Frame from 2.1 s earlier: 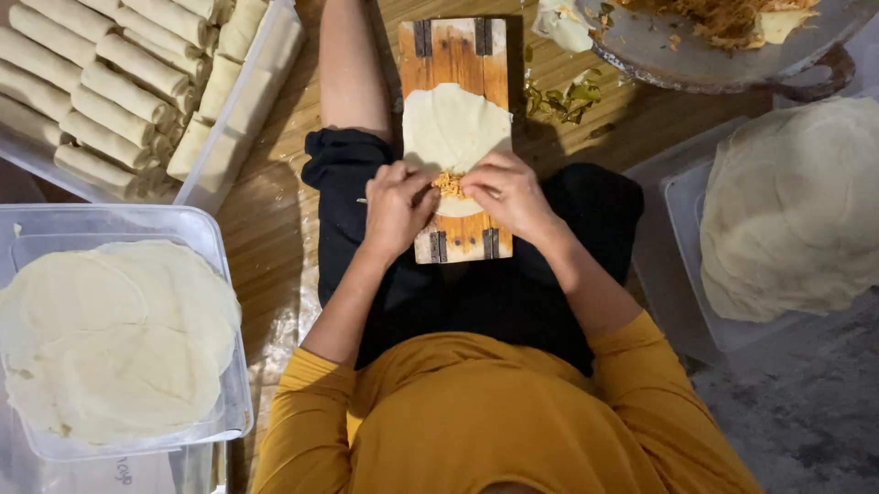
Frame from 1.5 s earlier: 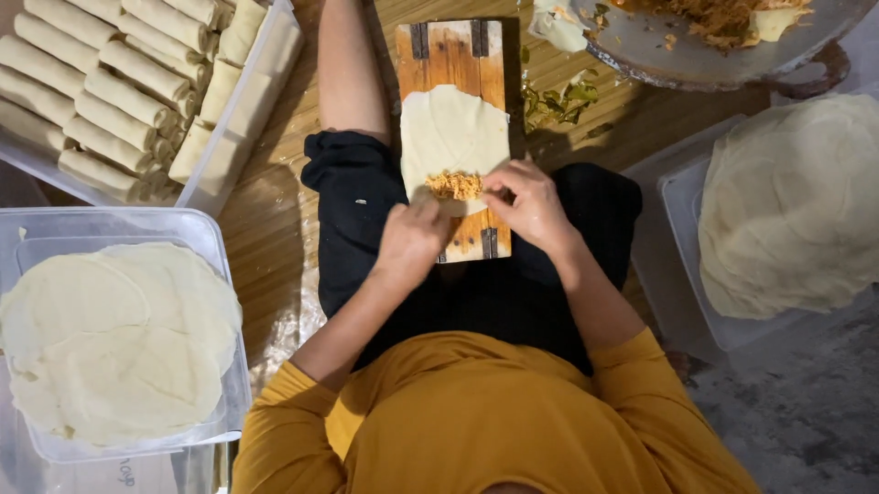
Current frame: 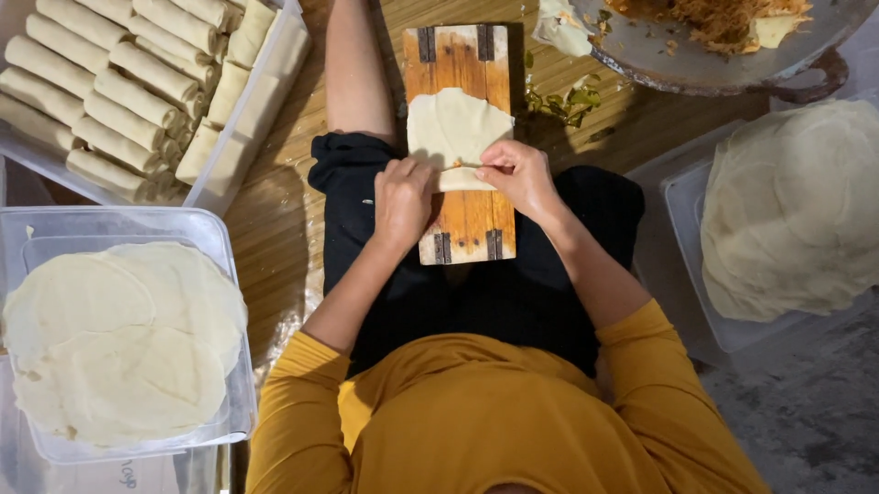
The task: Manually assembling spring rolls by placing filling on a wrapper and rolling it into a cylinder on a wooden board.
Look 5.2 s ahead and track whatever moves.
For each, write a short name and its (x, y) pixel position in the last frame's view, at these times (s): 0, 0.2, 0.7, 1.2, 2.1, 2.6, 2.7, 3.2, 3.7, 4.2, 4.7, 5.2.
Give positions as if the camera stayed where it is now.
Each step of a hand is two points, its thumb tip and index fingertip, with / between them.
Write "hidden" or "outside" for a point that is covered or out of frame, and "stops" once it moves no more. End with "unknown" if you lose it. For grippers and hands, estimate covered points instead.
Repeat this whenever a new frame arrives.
spring roll (wrapper with filling): (459, 143) (460, 141) (461, 140) (449, 137) (450, 148) (441, 137) (438, 139) (437, 142) (436, 138) (451, 140) stops
left hand: (435, 172)/(433, 179) (462, 198)/(461, 164) (489, 220)/(488, 174) (483, 205)/(481, 166) (446, 204)/(417, 163) (412, 183)/(407, 186) (421, 184)/(415, 187) (444, 187)/(448, 176) (457, 191)/(446, 167) (464, 193)/(451, 163) (447, 172)/(443, 167) (442, 180)/(429, 159)
right hand: (474, 176)/(477, 159) (476, 175)/(478, 159) (496, 196)/(512, 170) (480, 241)/(509, 199) (492, 204)/(492, 190) (430, 182)/(433, 191) (429, 184)/(431, 188) (436, 135)/(441, 105) (437, 133)/(440, 124) (463, 205)/(463, 182) (469, 169)/(465, 165) (466, 178)/(469, 150)

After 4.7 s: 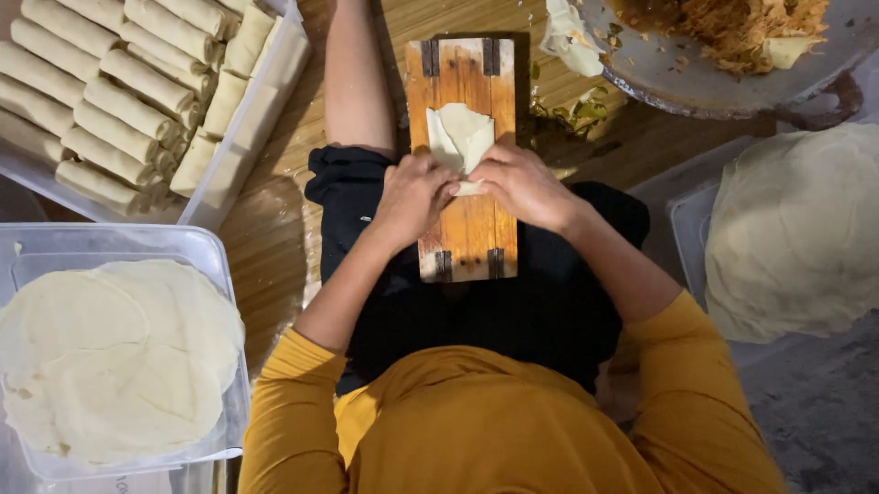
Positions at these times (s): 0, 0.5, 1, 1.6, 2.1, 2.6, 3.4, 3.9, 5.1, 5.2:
spring roll (wrapper with filling): (461, 148) (461, 152) (466, 144) (469, 120) (468, 114) (462, 134) (461, 138) (456, 209) outside outside
left hand: (457, 190)/(454, 185) (452, 198)/(440, 178) (455, 146)/(455, 142) (449, 97)/(442, 96) (452, 116)/(455, 104) (453, 138)/(435, 79) (457, 140)/(463, 118) (397, 187)/(404, 187) outside outside
right hand: (479, 187)/(475, 184) (476, 196)/(480, 168) (483, 145)/(487, 145) (492, 99)/(487, 105) (486, 123)/(488, 111) (450, 173)/(485, 104) (465, 149)/(461, 127) (473, 207)/(465, 195) (461, 214)/(453, 202) (464, 216)/(457, 203)

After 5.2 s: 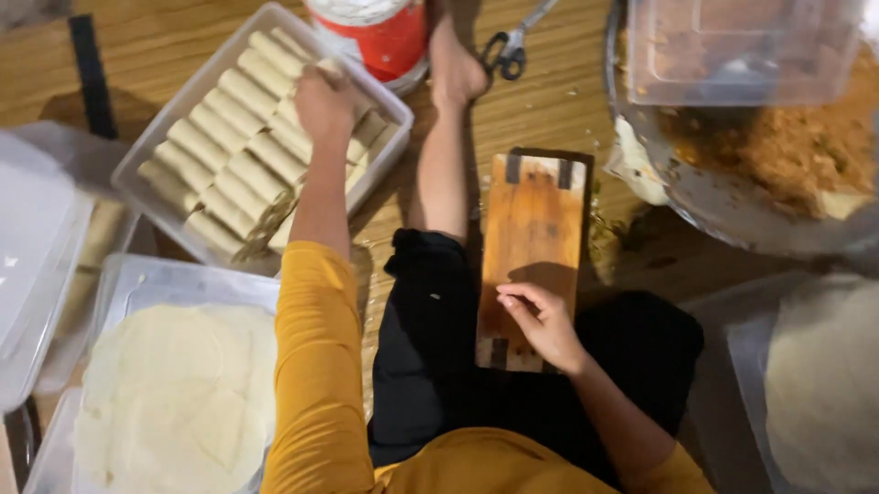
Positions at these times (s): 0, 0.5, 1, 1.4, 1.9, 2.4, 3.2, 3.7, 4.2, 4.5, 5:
round spring roll wrapper: hidden hidden outside outside (875, 332) outside outside (790, 184) (449, 318) (452, 289) (465, 280)
left hand: (342, 82)/(327, 81) (409, 100)/(372, 79) (500, 263)/(500, 234) (499, 259)/(500, 232) (499, 257)/(503, 234) (496, 257)/(499, 236) (501, 258)/(505, 238) (572, 239)/(624, 278) (446, 274)/(447, 268) (455, 300)/(456, 290) (438, 304)/(440, 284)
right hand: (506, 303)/(501, 291) (685, 327)/(681, 322) outside outside outside outside outside (845, 191)/outside (453, 408)/(449, 394) (503, 313)/(514, 274) (506, 330)/(513, 297)

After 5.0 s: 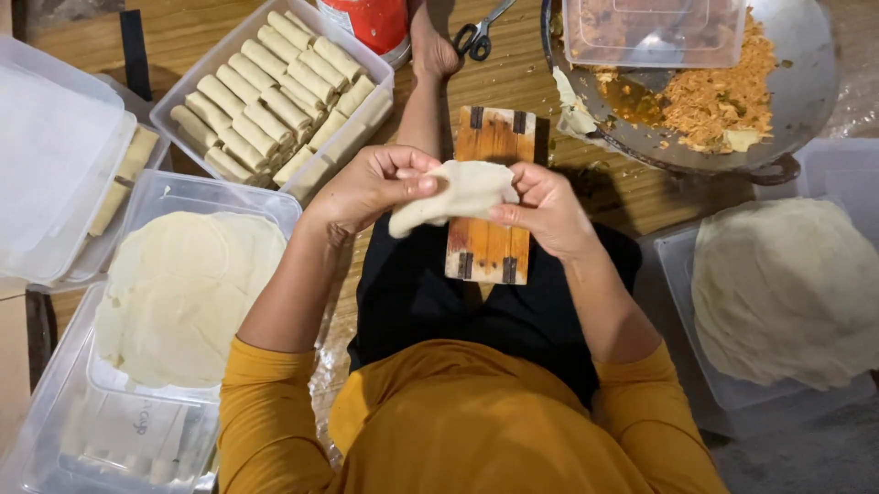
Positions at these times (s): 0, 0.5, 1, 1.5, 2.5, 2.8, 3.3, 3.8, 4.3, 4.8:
round spring roll wrapper: (456, 193) (507, 179) (515, 151) (501, 161) (508, 170) stops
large torn wrapper scrap: (574, 107) (574, 107) (574, 107) (574, 107) (574, 107) (585, 81) (587, 79) (584, 88) (588, 86) (596, 89)
left hand: (433, 184)/(435, 172) (464, 159)/(476, 143) (484, 140)/(495, 124) (476, 195)/(489, 168) (495, 220)/(490, 182) (499, 202)/(492, 169) (566, 93)/(561, 95) (578, 70)/(565, 79) (573, 54)/(554, 83) (585, 49)/(578, 59)
right hand: (490, 215)/(496, 189) (550, 176)/(540, 155) (562, 154)/(551, 135) (531, 199)/(521, 185) (578, 175)/(579, 164) (594, 101)/(596, 108) (597, 99)/(595, 108) (578, 118)/(577, 121) (583, 136)/(591, 124) (632, 102)/(625, 104)

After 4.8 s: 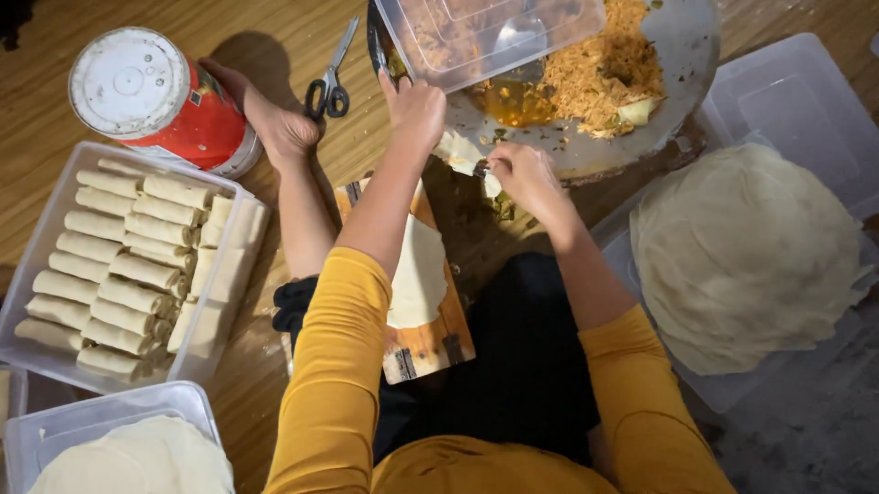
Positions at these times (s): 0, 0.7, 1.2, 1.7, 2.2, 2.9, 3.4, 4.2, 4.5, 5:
large torn wrapper scrap: (460, 152) (446, 137) (447, 145) (448, 150) (450, 153) (460, 152) stops
small torn wrapper patch: hidden hidden hidden (431, 154) (362, 177) (386, 288) (401, 340) (410, 380) (418, 348) (429, 291)
left hand: (431, 112)/(428, 126) (437, 102)/(438, 113) (437, 125)/(432, 114) (438, 147)/(427, 153) (367, 166)/(365, 173) (395, 320)/(387, 302) (392, 349)/(396, 344) (406, 371)/(409, 371) (412, 350)/(413, 339) (435, 275)/(436, 272)
right hand: (500, 165)/(494, 166) (452, 140)/(449, 137) (448, 133)/(450, 133) (447, 134)/(452, 135) (441, 138)/(448, 135) (402, 263)/(386, 270) (402, 324)/(414, 332) (423, 357)/(423, 338) (434, 351)/(438, 343) (433, 308)/(448, 294)

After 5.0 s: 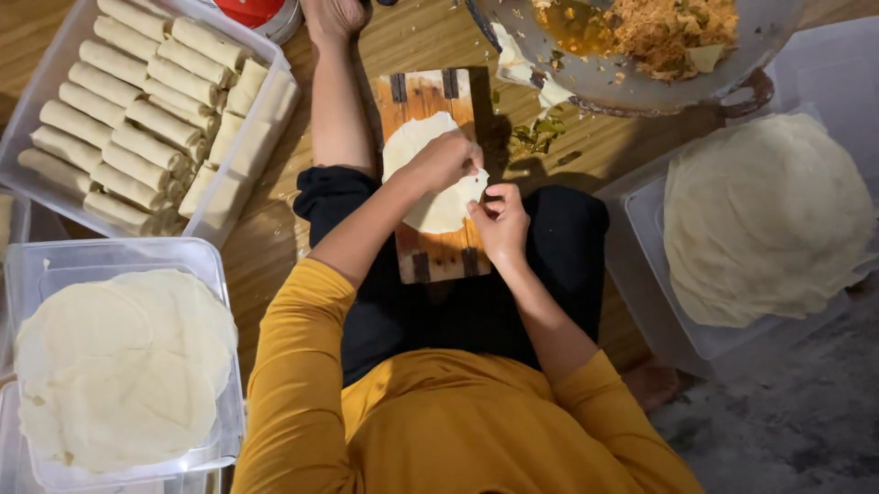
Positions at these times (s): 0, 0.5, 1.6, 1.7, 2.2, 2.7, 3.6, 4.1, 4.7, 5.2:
left hand: (479, 174)/(480, 172) (488, 175)/(489, 172) (462, 181)/(462, 178) (462, 175)/(457, 175) (491, 188)/(481, 147) (381, 185)/(358, 159) (392, 172)/(370, 147) (392, 175)/(372, 148) (387, 173)/(368, 146) (388, 166)/(369, 141)
right hand: (472, 206)/(489, 195) (471, 202)/(489, 191) (469, 221)/(468, 215) (470, 222)/(469, 214) (570, 207)/(568, 202) (692, 14)/(701, 12) outside (667, 14)/(678, 3) (672, 13)/(670, 17) (671, 23)/(673, 17)

